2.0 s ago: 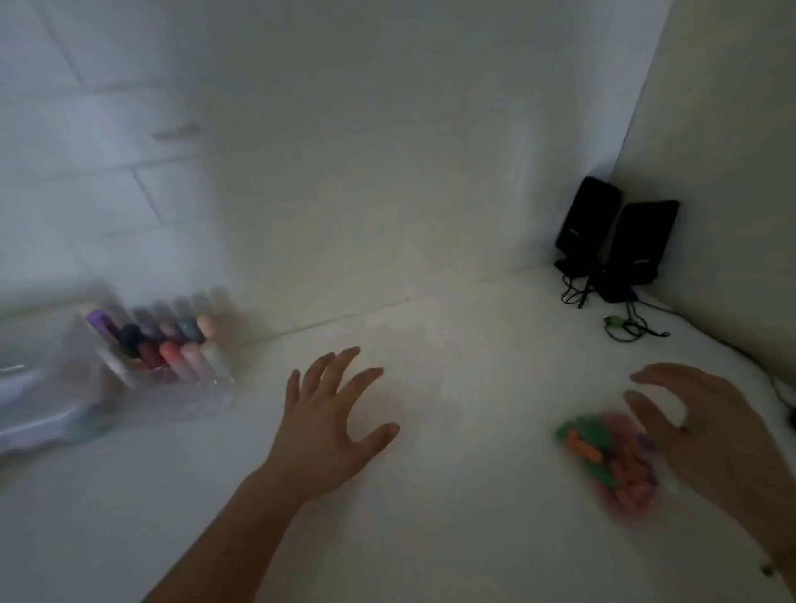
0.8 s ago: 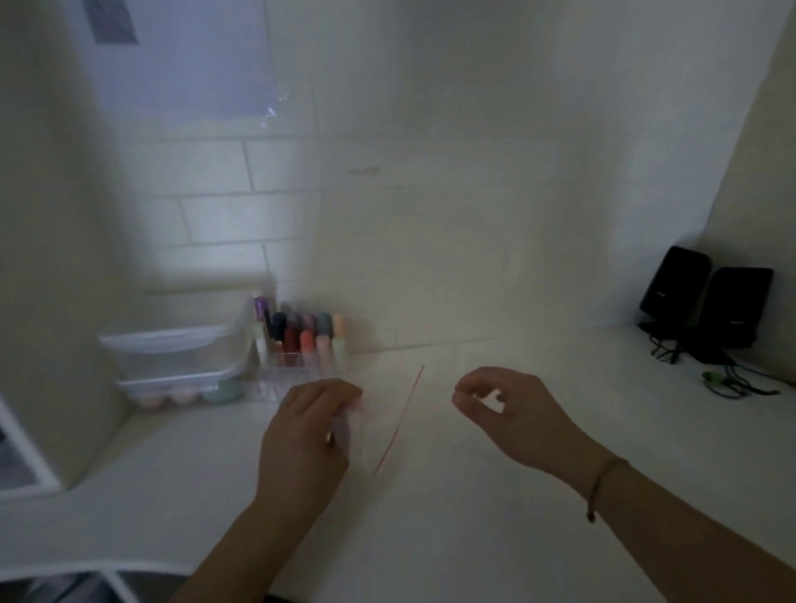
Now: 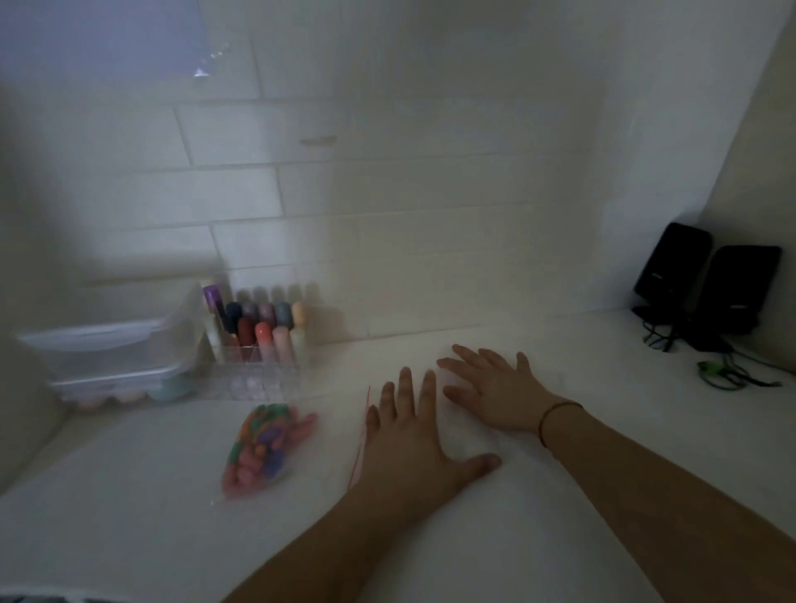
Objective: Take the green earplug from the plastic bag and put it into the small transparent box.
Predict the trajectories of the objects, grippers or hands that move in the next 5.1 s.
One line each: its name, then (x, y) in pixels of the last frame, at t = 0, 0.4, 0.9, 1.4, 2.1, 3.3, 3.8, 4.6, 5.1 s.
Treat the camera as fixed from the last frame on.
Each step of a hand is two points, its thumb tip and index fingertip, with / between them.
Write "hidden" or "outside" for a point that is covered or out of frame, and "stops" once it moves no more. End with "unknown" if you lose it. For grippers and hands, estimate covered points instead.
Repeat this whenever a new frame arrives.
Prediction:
clear zip bag of colorful earplugs: (284, 445) (284, 445) (284, 445) (284, 445) (284, 445) (444, 427) (442, 423) (485, 460) (482, 468)
left hand: (497, 452)/(426, 362) (600, 505)/(533, 388) outside/(696, 475) (739, 588)/(675, 442) (407, 427)/(369, 396) (512, 470)/(497, 491) (503, 457)/(493, 479) (457, 397)/(454, 415) (473, 426)/(470, 438)
right hand: (446, 385)/(440, 357) (552, 425)/(537, 389) (632, 395)/(613, 363) (649, 435)/(621, 397) (679, 467)/(633, 410) (530, 476)/(541, 501) (520, 463)/(550, 500) (552, 475)/(549, 463) (568, 458)/(533, 443)

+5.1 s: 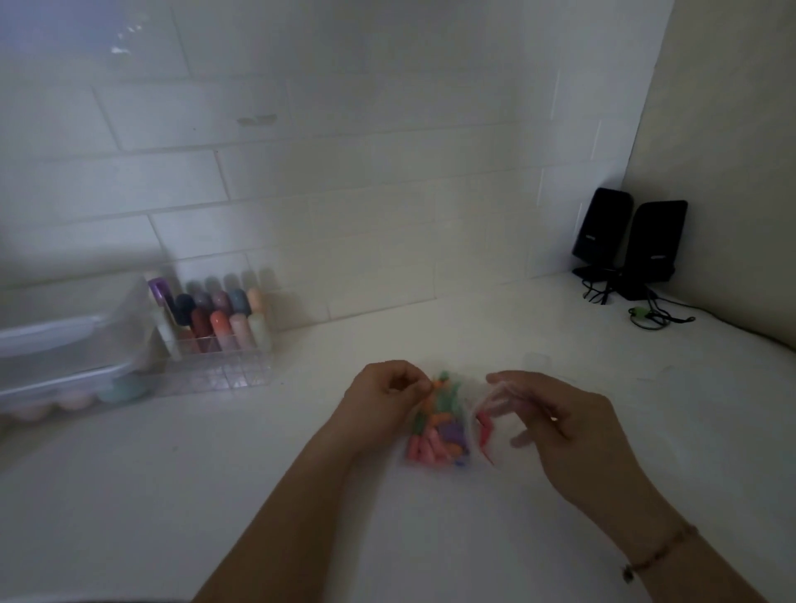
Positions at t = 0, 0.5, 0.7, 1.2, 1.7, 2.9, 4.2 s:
clear zip bag of colorful earplugs: (448, 425) (458, 411) (452, 408) (450, 406) (450, 414) (452, 407) (458, 416)
left hand: (433, 383)/(432, 395) (414, 362)/(422, 364) (401, 358)/(407, 358) (394, 354)/(394, 354) (427, 398)/(413, 357) (449, 433)/(449, 354) (508, 368)/(516, 350)
right hand: (518, 396)/(486, 384) (519, 396)/(548, 406) (534, 366)/(508, 392) (516, 379)/(514, 376) (513, 394)/(500, 381) (544, 413)/(563, 395) (526, 370)/(514, 351)

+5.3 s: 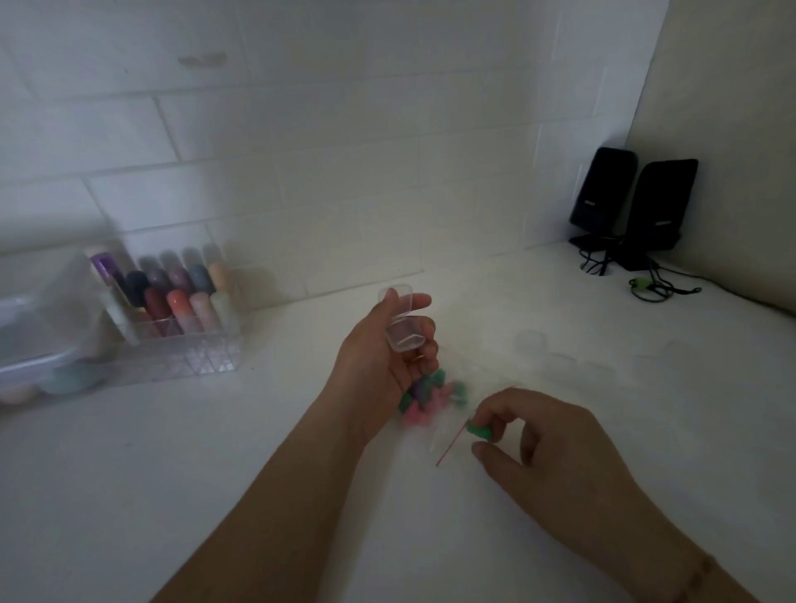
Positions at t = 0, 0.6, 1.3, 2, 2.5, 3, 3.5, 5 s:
clear zip bag of colorful earplugs: (438, 404) (438, 404) (438, 404) (454, 406) (336, 389) stops
small transparent box: (402, 323) (437, 332) (436, 338) (410, 331) (415, 331) (447, 344) (464, 357) (501, 378)
green earplug: (479, 430) (484, 349) (431, 353) (405, 345) (408, 346) (438, 357) (454, 370) (494, 382)
green earplug: hidden hidden hidden (468, 391) (479, 379) (501, 345) (469, 366) (506, 380)
left hand: (406, 292)/(430, 305) (414, 286)/(461, 317) (405, 291)/(458, 324) (378, 291)/(430, 313) (386, 288)/(437, 315) (421, 296)/(480, 329) (441, 305)/(498, 346) (408, 427)/(437, 382)
right hand: (471, 449)/(475, 436) (480, 360)/(492, 319) (501, 356)/(501, 356) (475, 376)/(478, 373) (479, 375)/(486, 382) (492, 363)/(509, 346) (477, 371)/(471, 367) (496, 386)/(498, 357)

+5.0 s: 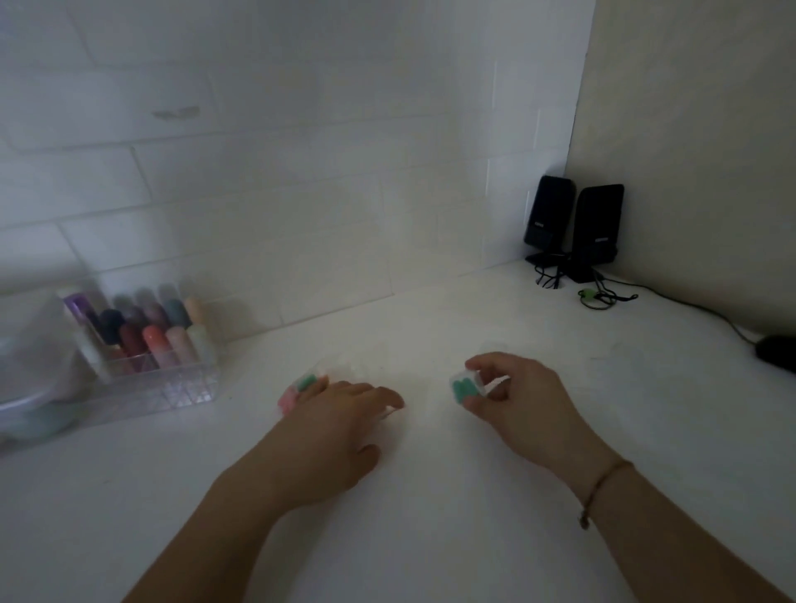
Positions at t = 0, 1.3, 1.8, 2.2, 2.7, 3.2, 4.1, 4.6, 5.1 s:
small transparent box: (466, 387) hidden hidden hidden hidden hidden (427, 385) stops
small transparent box: hidden (460, 364) (454, 349) (458, 345) (454, 350) (451, 350) (348, 368) (343, 368) (396, 382)
green earplug: hidden hidden hidden hidden hidden hidden hidden (421, 425) (425, 371)
left hand: (383, 438)/(408, 394) (459, 363)/(471, 347) (434, 333)/(467, 338) (442, 345)/(461, 334) (446, 352)/(455, 341) (448, 372)/(466, 334) (344, 339)/(365, 344) (340, 338)/(360, 345) (387, 356)/(410, 367)
right hand: (462, 394)/(462, 367) (451, 374)/(459, 347) (464, 363)/(468, 318) (472, 358)/(477, 334) (474, 355)/(467, 348) (483, 342)/(467, 329) (419, 420)/(409, 397) (415, 422)/(422, 419) (433, 386)/(423, 358)

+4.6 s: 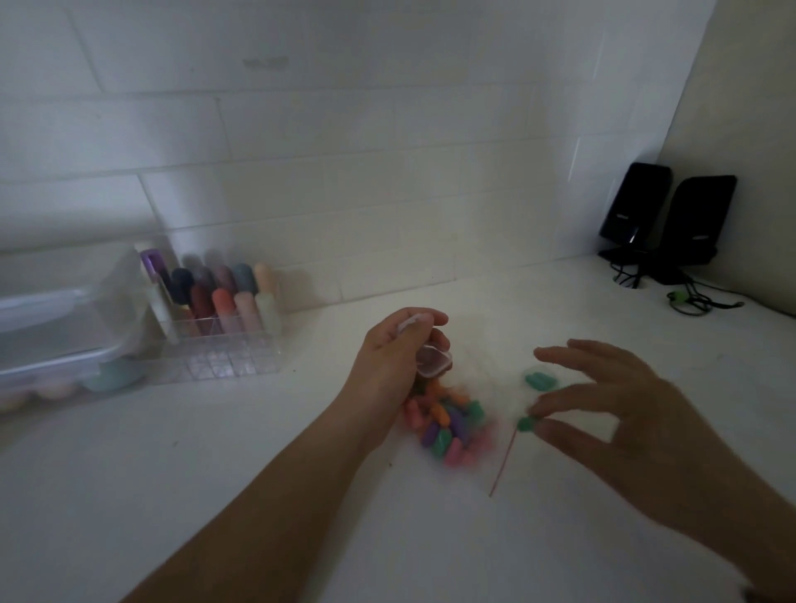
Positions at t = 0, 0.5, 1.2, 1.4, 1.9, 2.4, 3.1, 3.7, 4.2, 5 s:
small transparent box: (427, 352) (499, 373) (483, 373) (442, 342) (452, 357) (454, 361) (490, 378) (503, 385) (497, 380) (515, 345)
green earplug: (526, 424) (545, 364) (480, 387) (444, 354) (453, 369) (454, 371) (495, 394) (499, 404) (495, 381) hidden
green earplug: hidden hidden hidden (487, 408) (487, 408) (510, 416) (579, 362) (526, 382) (509, 376) hidden
left hand: (425, 319)/(446, 328) (495, 343)/(516, 358) (480, 338)/(501, 348) (441, 316)/(459, 316) (445, 328)/(467, 336) (449, 331)/(469, 336) (488, 333)/(517, 351) (501, 349)/(530, 354) (497, 383)/(531, 349) (540, 344)/(538, 328)
right hand: (521, 421)/(525, 417) (553, 383)/(544, 349) (575, 370)/(571, 372) (570, 480)/(559, 474) (517, 413)/(506, 421) (527, 426)/(522, 423) (605, 375)/(564, 350) (511, 399)/(520, 382) (541, 364)/(533, 371) (752, 285)/(739, 290)

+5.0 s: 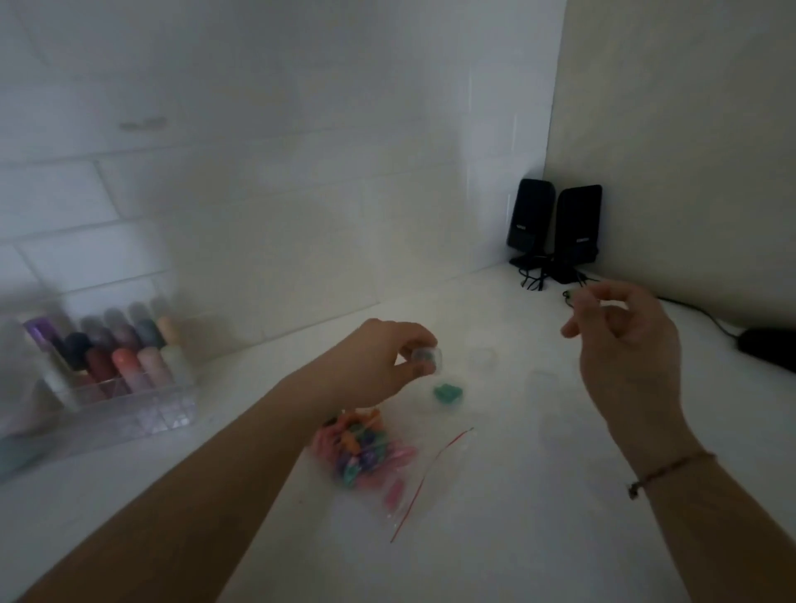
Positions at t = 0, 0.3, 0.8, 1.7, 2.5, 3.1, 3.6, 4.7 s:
small transparent box: (425, 361) (420, 380) (426, 385) (437, 394) stops
small transparent box: (542, 384) (542, 384) (542, 384) (513, 359) (406, 383) (320, 341) (339, 355) (378, 368)
left hand: (434, 359)/(435, 344) (432, 383)/(421, 369) (462, 406)/(450, 372) (454, 410)/(450, 366) (400, 376)/(419, 354) (333, 326)/(344, 319) (348, 342)/(359, 339) (390, 348)/(420, 353)
right hand: (582, 287)/(579, 291) (592, 286)/(584, 296) (558, 324)/(564, 320) (503, 365)/(504, 346) (426, 375)/(418, 349) (454, 454)/(456, 467) (405, 449)/(392, 430) (438, 395)/(431, 372)

